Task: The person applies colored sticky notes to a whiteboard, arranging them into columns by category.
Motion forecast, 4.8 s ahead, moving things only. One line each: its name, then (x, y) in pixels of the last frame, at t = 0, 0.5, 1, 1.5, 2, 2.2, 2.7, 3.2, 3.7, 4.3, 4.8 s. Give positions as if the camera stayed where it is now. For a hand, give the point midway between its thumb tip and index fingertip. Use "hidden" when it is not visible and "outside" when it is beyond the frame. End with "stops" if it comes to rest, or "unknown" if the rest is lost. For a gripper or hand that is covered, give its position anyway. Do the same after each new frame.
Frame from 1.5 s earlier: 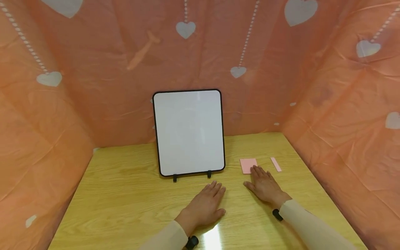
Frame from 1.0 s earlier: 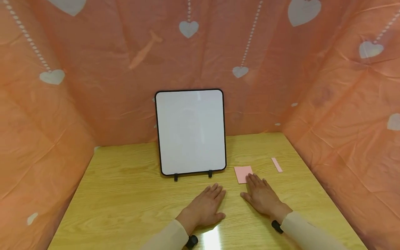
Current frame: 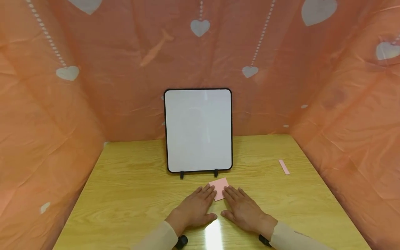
pink square sticky note pad: (219, 189) (204, 193) (199, 195) stops
right hand: (220, 202) (205, 207) (201, 208) (203, 203) (201, 203) (201, 202) (203, 200) (200, 200) (200, 197) stops

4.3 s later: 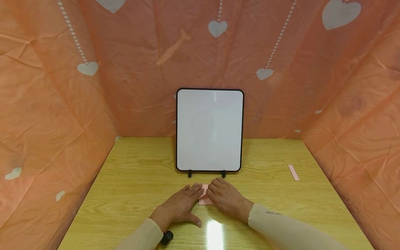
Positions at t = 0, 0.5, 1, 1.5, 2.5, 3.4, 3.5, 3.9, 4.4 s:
pink square sticky note: (207, 191) (207, 190) (207, 190) (206, 189) (205, 187) (206, 184) stops
right hand: (208, 196) (207, 195) (208, 193) (209, 192) (209, 188) (211, 182) (210, 181) (210, 180) (211, 177)

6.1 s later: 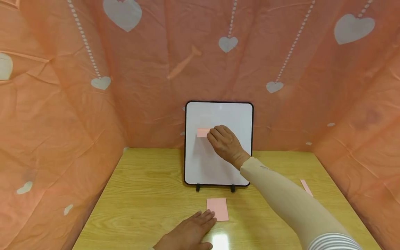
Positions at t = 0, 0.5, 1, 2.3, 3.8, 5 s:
right hand: (209, 135) (208, 133) (206, 134) (206, 138) stops

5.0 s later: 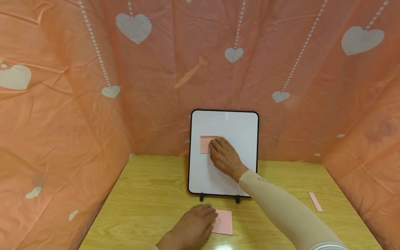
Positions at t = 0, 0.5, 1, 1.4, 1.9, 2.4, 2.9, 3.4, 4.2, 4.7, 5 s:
left hand: (213, 219) (201, 161) (202, 149) (202, 148) (201, 146) (203, 147) (202, 149) (203, 146) (204, 148) (200, 146) (204, 146)
right hand: (208, 147) (208, 147) (208, 147) (206, 144) (213, 144) (213, 145) (209, 143) (215, 144) (206, 146) (214, 147) (213, 147)

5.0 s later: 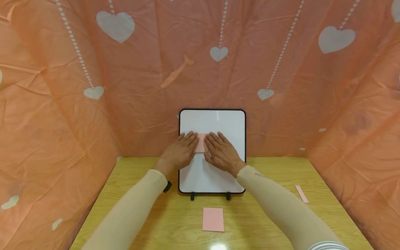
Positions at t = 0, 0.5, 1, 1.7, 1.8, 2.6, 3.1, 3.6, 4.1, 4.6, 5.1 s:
left hand: (194, 146) (191, 146) (189, 147) (190, 152) (190, 154) (196, 183) (203, 211) (204, 228) (205, 232) (206, 233) (207, 234)
right hand: (203, 146) (199, 145) (201, 145) (203, 150) (203, 152) (210, 175) (215, 200) (213, 225) (213, 229) (214, 231) (214, 232)

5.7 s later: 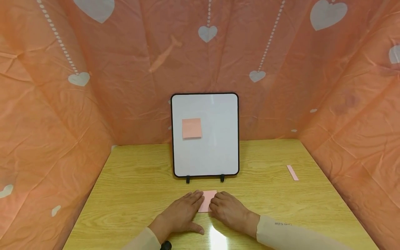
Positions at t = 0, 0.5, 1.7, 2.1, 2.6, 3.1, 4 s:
right hand: (209, 211) (209, 209) (210, 207) stops

